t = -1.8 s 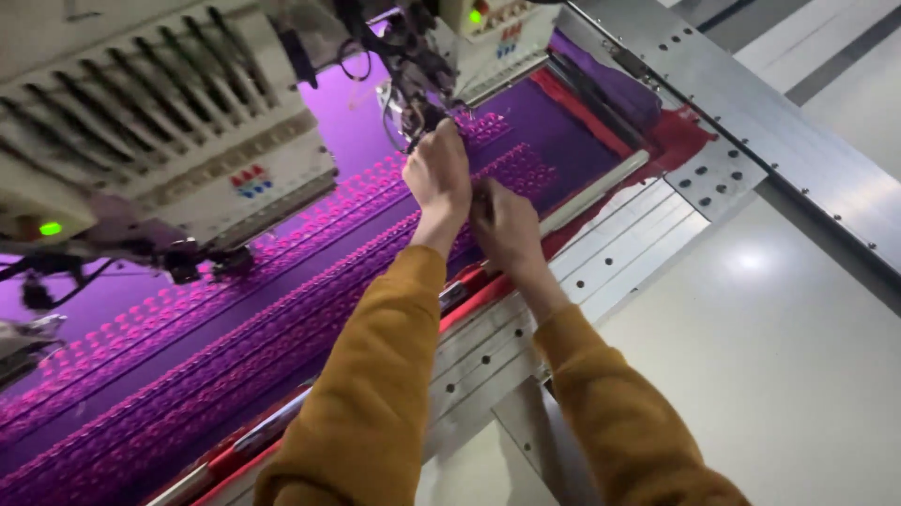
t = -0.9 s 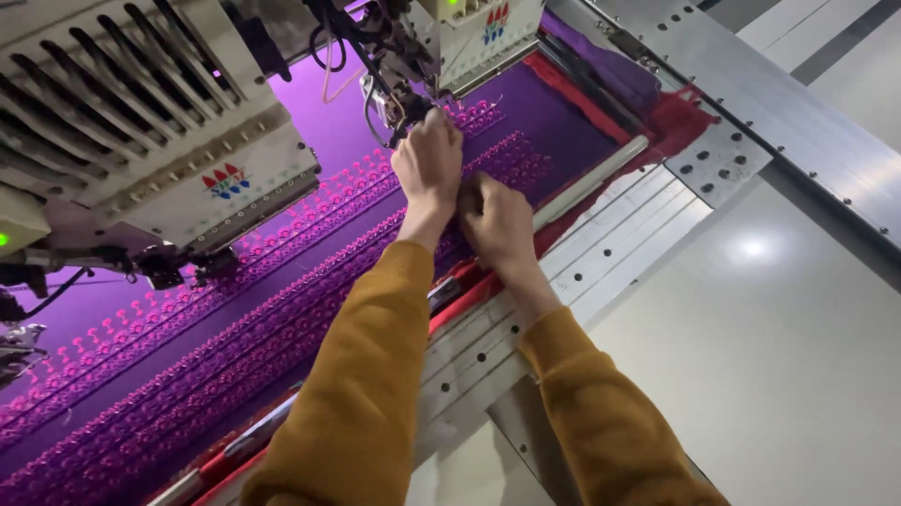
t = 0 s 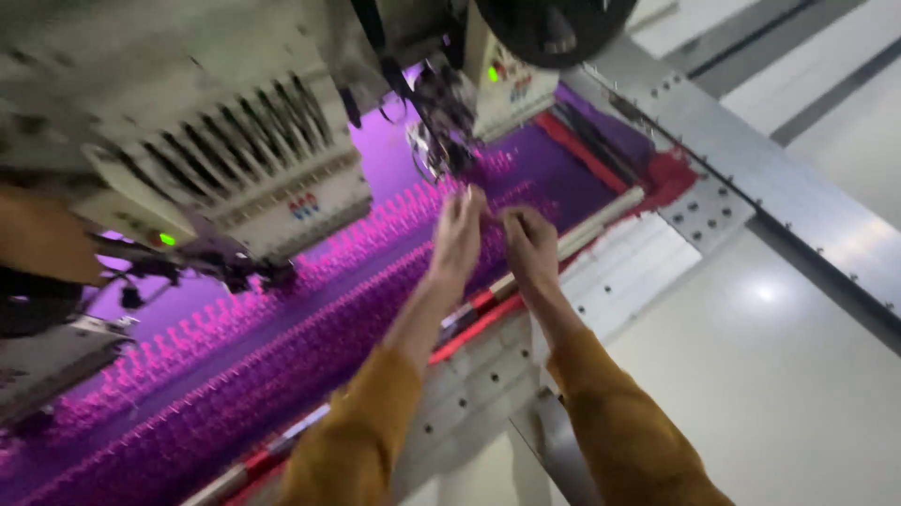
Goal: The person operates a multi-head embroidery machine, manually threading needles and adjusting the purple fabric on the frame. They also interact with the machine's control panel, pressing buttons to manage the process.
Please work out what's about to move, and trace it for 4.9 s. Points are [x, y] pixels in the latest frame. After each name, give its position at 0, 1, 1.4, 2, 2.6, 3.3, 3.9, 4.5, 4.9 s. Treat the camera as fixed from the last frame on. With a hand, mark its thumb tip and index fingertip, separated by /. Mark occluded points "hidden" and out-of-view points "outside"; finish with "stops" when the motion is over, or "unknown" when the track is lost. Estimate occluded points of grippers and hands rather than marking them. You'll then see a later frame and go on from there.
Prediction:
thin loose thread: [487, 211] outside outside outside [38, 488] outside outside outside hidden
left hand: [474, 194]/[488, 211] outside outside outside [31, 488]/outside outside outside outside outside
right hand: [509, 215]/[499, 212] outside [214, 317]/[217, 312] [249, 309]/[257, 316] [228, 316]/[230, 305] outside outside outside outside

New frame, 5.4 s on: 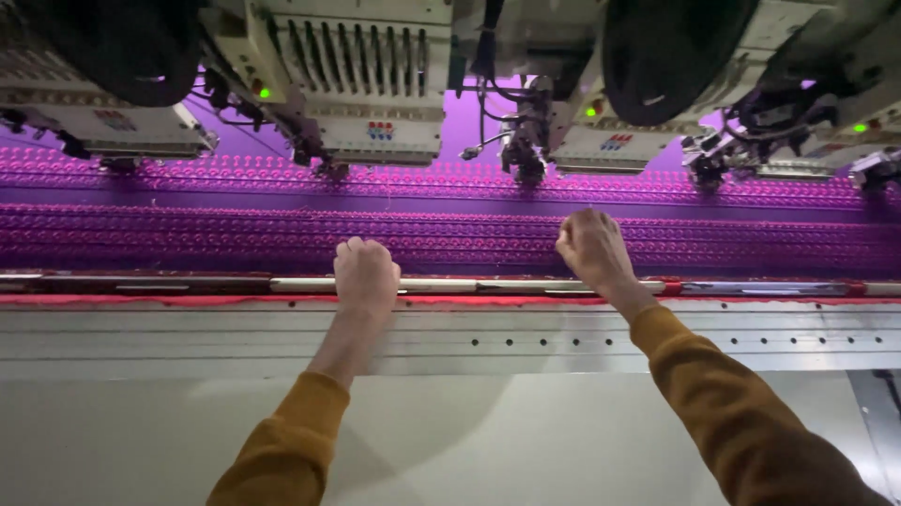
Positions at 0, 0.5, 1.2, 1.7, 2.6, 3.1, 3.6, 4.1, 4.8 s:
left hand: [385, 265]/[377, 264] [373, 249]/[375, 254] [419, 407]/[431, 400] outside [536, 258]/[522, 238] [543, 255]/[533, 241] [551, 264]/[539, 241] stops
right hand: [565, 231]/[567, 237] [570, 221]/[570, 217] [427, 395]/[414, 394] [439, 441]/[444, 438] [602, 215]/[598, 196] [626, 175]/[620, 140] [664, 161]/[653, 133] [792, 33]/[782, 16] [747, 104]/[749, 103]

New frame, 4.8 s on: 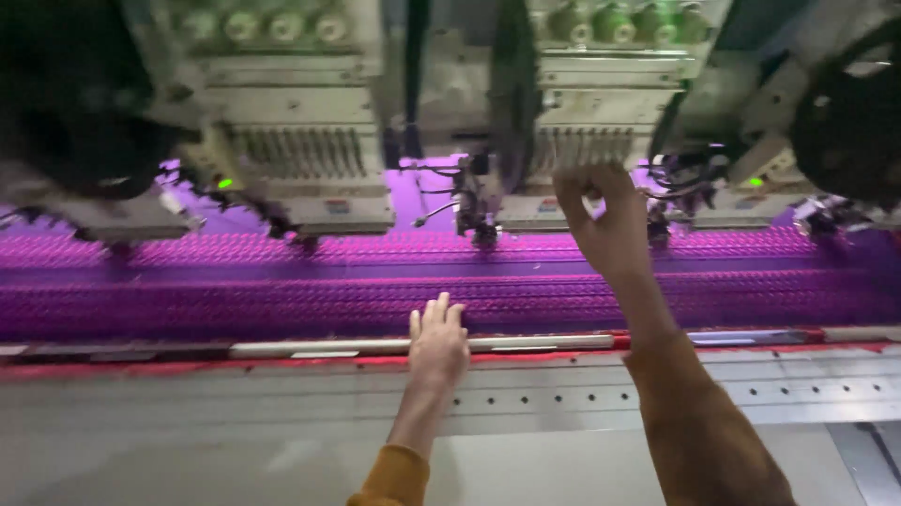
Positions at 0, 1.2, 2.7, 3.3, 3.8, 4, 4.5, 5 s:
left hand: [463, 332]/[460, 306] [454, 190]/[409, 165] [507, 152]/[434, 179] [494, 152]/[439, 174] [489, 151]/[425, 174] [486, 149]/[426, 172] [484, 145]/[425, 164] [490, 148]/[433, 181]
right hand: [564, 185]/[564, 184] [513, 123]/[507, 122] outside outside outside outside outside outside

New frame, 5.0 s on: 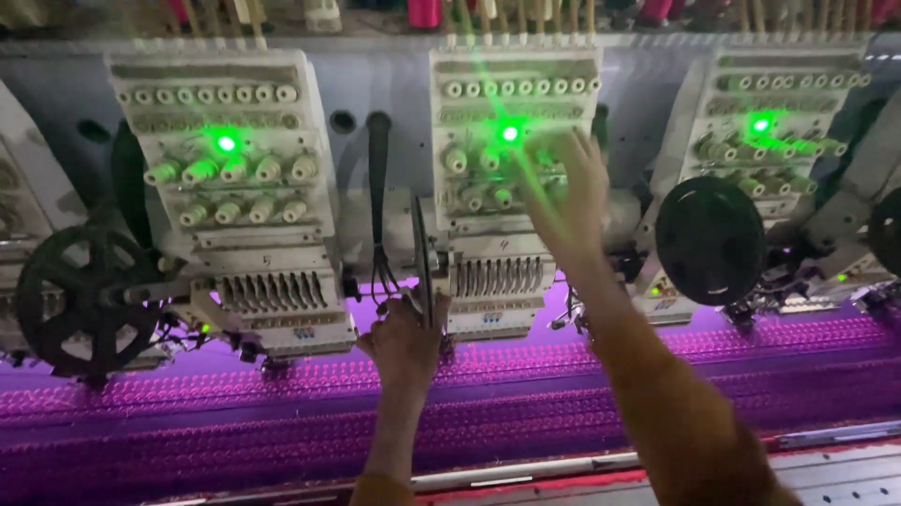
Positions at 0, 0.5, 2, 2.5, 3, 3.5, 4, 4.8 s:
small white tension knob: [508, 89] hidden [516, 95] [518, 95] [769, 88] stops
left hand: [450, 296]/[411, 318] [449, 305]/[413, 315] [451, 307]/[417, 319] [451, 307]/[414, 316] [441, 324]/[410, 326] [313, 425]/[324, 420] [366, 375]/[359, 368] [399, 338]/[388, 343]
right hand: [509, 161]/[525, 150] [477, 350]/[483, 317] [512, 97]/[503, 76] [501, 99]/[500, 82] [517, 156]/[511, 131] [384, 481]/[377, 471] [448, 371]/[444, 366] [434, 365]/[433, 338]

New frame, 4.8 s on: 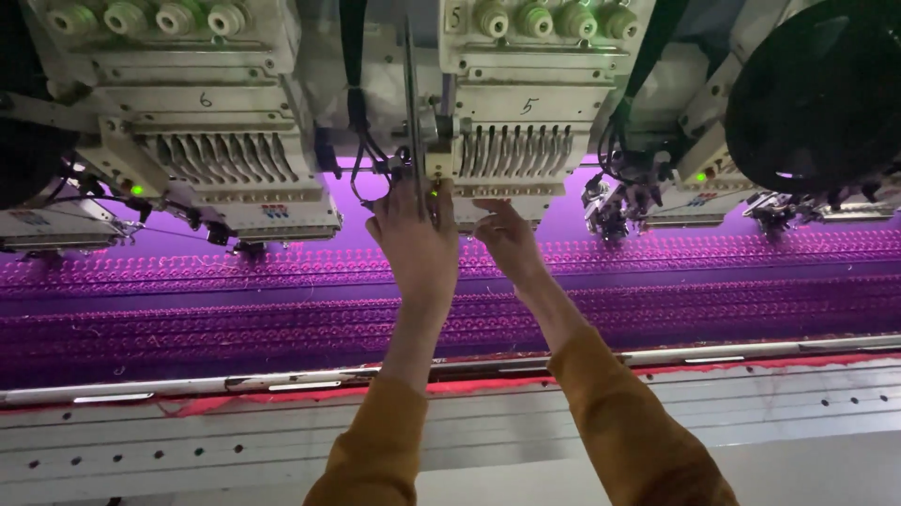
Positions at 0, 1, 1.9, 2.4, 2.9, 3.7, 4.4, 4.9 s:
left hand: [450, 184]/[434, 191] [450, 182]/[430, 183] [451, 177]/[450, 185] [454, 206]/[454, 211] [488, 216]/[492, 197] [450, 259]/[460, 251] [384, 221]/[380, 200] [352, 201]/[374, 204]
right hand: [478, 229]/[475, 200] [507, 146]/[502, 135] outside outside unknown

